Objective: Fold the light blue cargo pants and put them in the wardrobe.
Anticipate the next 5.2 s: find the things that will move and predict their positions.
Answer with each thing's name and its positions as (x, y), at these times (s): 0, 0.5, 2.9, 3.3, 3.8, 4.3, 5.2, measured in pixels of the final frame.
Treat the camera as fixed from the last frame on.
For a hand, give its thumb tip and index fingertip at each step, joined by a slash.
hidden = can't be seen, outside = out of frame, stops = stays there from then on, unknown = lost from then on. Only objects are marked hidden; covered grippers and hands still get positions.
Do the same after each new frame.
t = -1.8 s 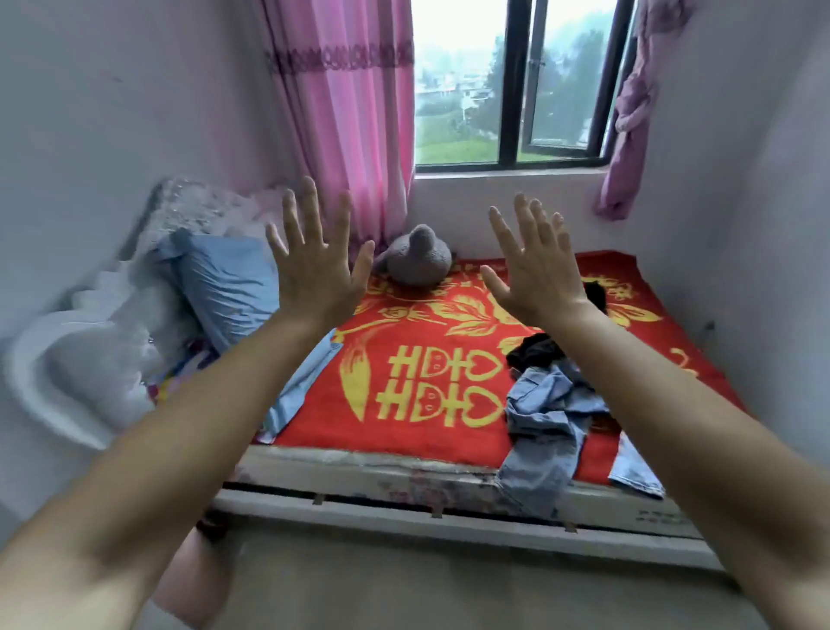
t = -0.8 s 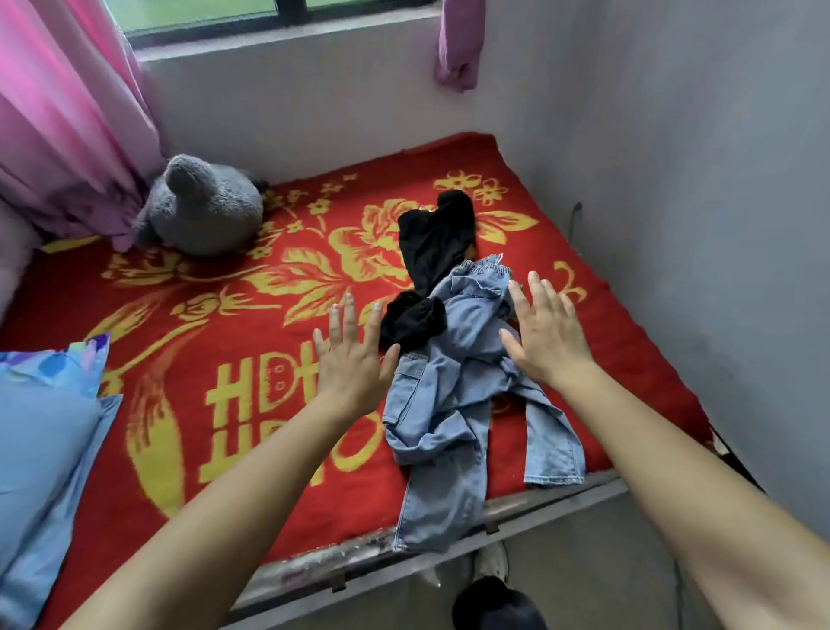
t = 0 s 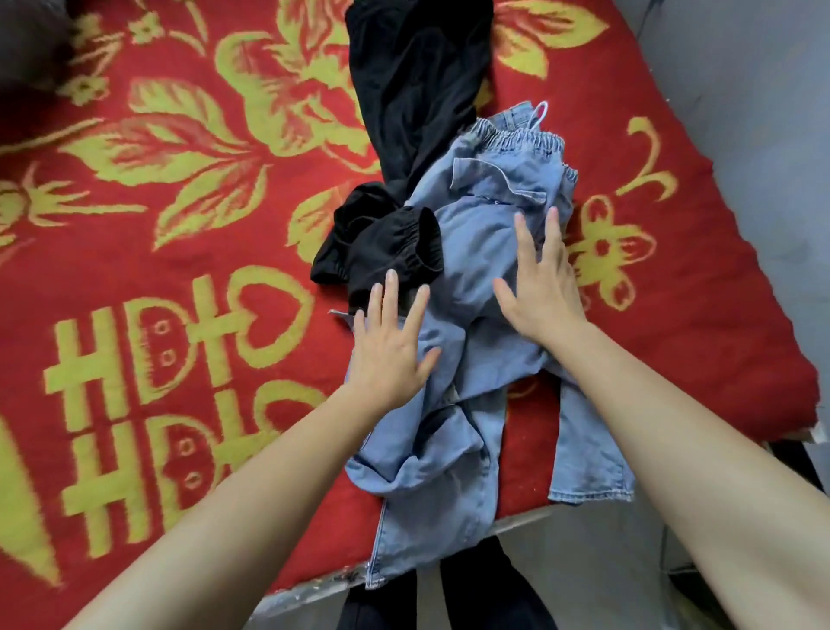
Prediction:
light blue cargo pants: (460, 305) (450, 316) hidden outside outside outside hidden
left hand: (438, 344)/(420, 286) (423, 338)/(413, 317) unknown
right hand: (497, 277)/(524, 215) (493, 289)/(501, 261) unknown

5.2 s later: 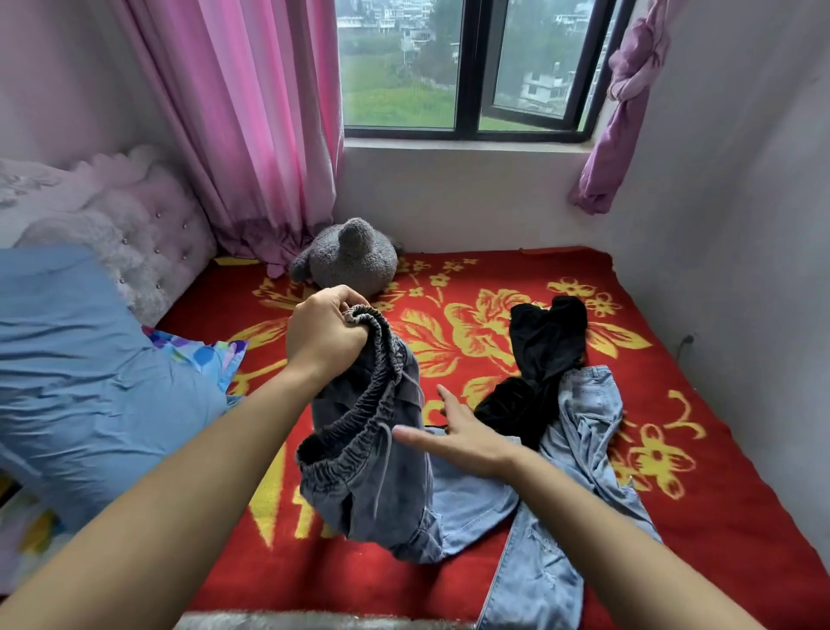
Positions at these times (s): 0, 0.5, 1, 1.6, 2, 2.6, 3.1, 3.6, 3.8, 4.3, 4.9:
light blue cargo pants: (383, 461) (367, 428) (345, 429) (368, 308) (383, 92) (344, 373) (354, 450) (367, 492) (367, 496) (373, 501) (378, 482)
left hand: (359, 325)/(367, 315) (301, 304)/(315, 283) (225, 350)/(247, 336) (266, 209)/(269, 210) outside (272, 391)/(287, 383) (277, 576)/(281, 564) outside outside/(316, 619) outside/(334, 622) (378, 546)/(368, 523)
right hand: (398, 432)/(434, 386) (434, 423)/(436, 405) (468, 354)/(469, 362) (438, 190)/(420, 199) unknown

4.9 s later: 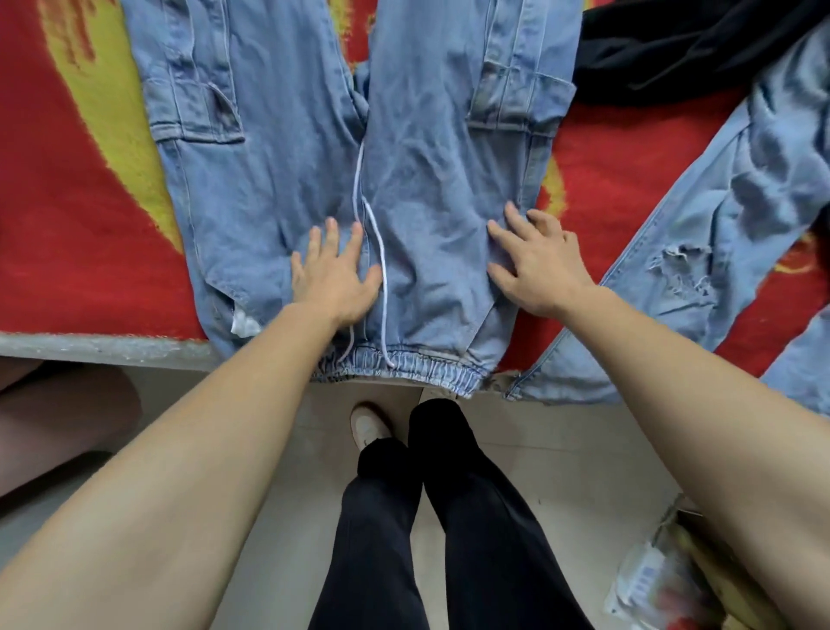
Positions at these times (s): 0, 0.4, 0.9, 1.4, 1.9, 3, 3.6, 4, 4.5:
light blue cargo pants: (370, 156) (370, 156) (362, 148) (273, 143) (285, 194) (281, 132) (281, 132) (281, 132) (239, 11)
left hand: (375, 265)/(356, 224) (508, 294)/(469, 298) (467, 319)/(461, 316) (278, 289)/(279, 289) (200, 264)/(193, 291) (192, 201)/(158, 170) (218, 131)/(214, 75) (210, 130)/(217, 76) outside
right hand: (492, 263)/(494, 224) (538, 151)/(546, 157) (519, 130)/(525, 137) (279, 50)/(281, 50) (230, 83)/(238, 85) (267, 152)/(275, 93) (270, 119)/(285, 76) (272, 102)/(281, 71) outside

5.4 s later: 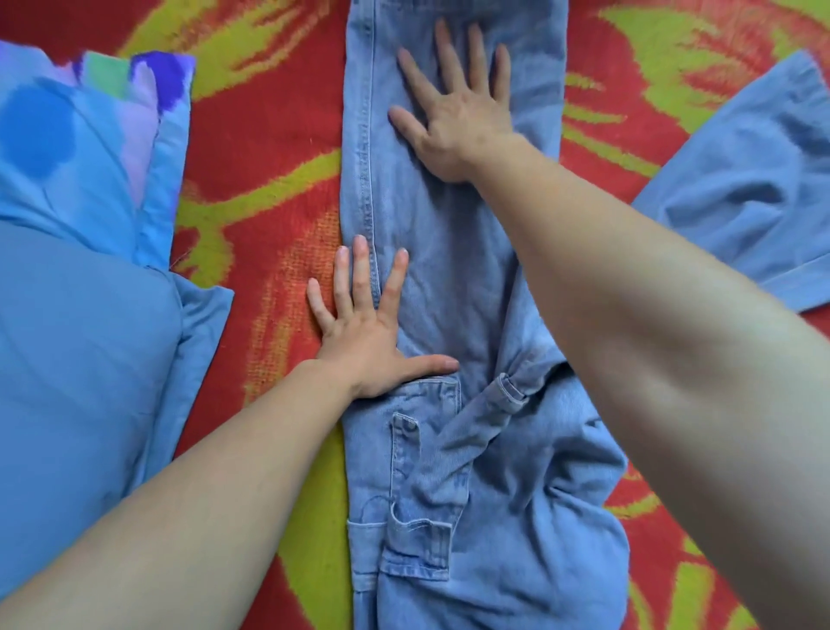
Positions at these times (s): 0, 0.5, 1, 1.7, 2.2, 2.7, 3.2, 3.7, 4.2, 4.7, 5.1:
light blue cargo pants: (473, 390) (478, 410) (501, 436) (464, 372) (463, 384) (468, 467) (468, 467) (472, 549) outside outside outside
left hand: (461, 358)/(394, 247) (464, 367)/(399, 246) (550, 362)/(519, 350) (366, 294)/(356, 325) (356, 302)/(345, 326) (463, 520)/(455, 453) (425, 606)/(354, 546) outside outside outside outside
right hand: (397, 111)/(409, 55) (645, 226)/(762, 195) (752, 202)/(762, 189) (375, 165)/(403, 114) (374, 167)/(368, 138) (526, 509)/(546, 461) (513, 601)/(576, 535) outside outside outside outside

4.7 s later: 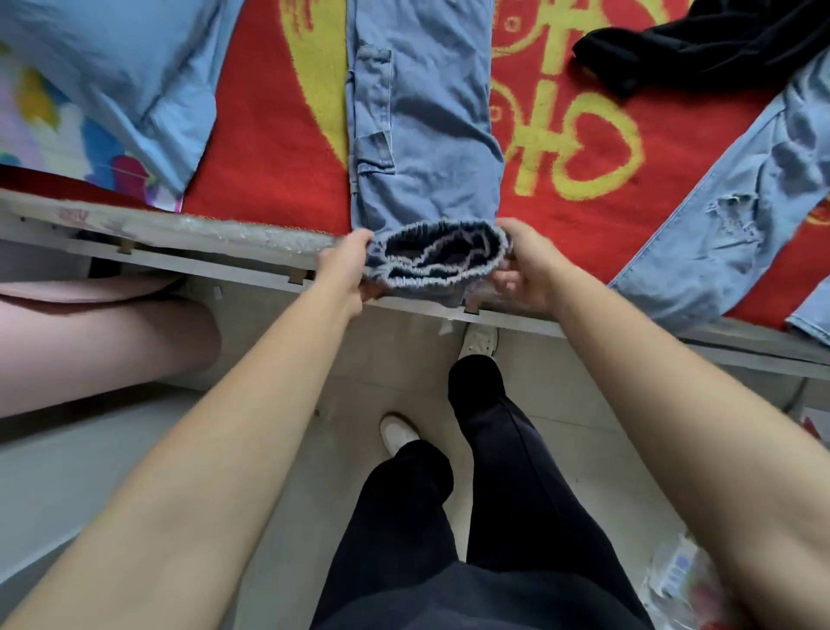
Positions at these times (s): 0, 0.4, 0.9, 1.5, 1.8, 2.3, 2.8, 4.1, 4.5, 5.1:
light blue cargo pants: (425, 136) (423, 128) (424, 110) (423, 129) (423, 129) (423, 129) (435, 135) (439, 104) (433, 109) (436, 146)
left hand: (376, 239)/(377, 247) (384, 180)/(360, 173) (379, 101)/(368, 126) (409, 197)/(397, 163) (405, 173)/(375, 99) (377, 231)/(399, 183) (402, 263)/(412, 236) (423, 163)/(403, 132) (418, 87)/(387, 68) (418, 95)/(398, 118)
right hand: (490, 227)/(484, 245) (478, 173)/(493, 172) (492, 105)/(490, 116) (452, 196)/(457, 165) (454, 167)/(470, 107) (460, 237)/(446, 179) (498, 243)/(490, 244) (482, 177)/(474, 145) (462, 92)/(496, 64) (448, 92)/(472, 112)

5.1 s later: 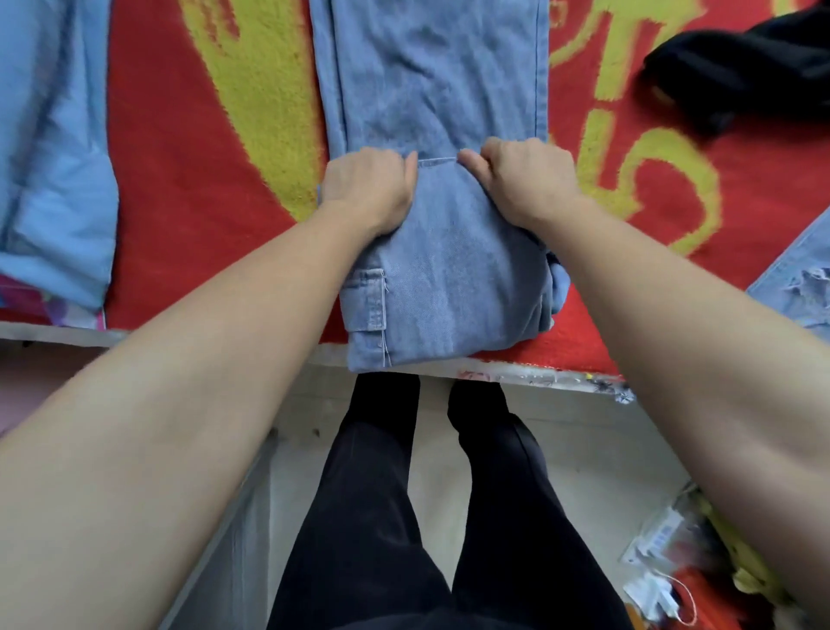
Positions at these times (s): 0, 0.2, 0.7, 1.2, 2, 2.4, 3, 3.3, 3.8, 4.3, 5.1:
light blue cargo pants: (444, 214) (440, 208) (437, 205) (473, 267) (450, 196) (448, 193) (457, 205) (468, 238) (469, 255) (462, 261) hidden
left hand: (415, 151)/(387, 169) (418, 129)/(391, 131) (412, 355)/(434, 263) (425, 370)/(432, 294) (412, 195)/(364, 151) (413, 191)/(368, 147) (418, 172)/(393, 143) (436, 227)/(402, 179) (431, 233)/(412, 174) (371, 284)/(312, 179) unknown
right hand: (462, 148)/(492, 162) (478, 132)/(505, 124) (493, 335)/(481, 258) (546, 353)/(534, 311) (475, 214)/(499, 146) (467, 207)/(491, 143) (453, 168)/(461, 73) (477, 229)/(494, 161) (485, 240)/(507, 172) (534, 283)/(507, 23) unknown

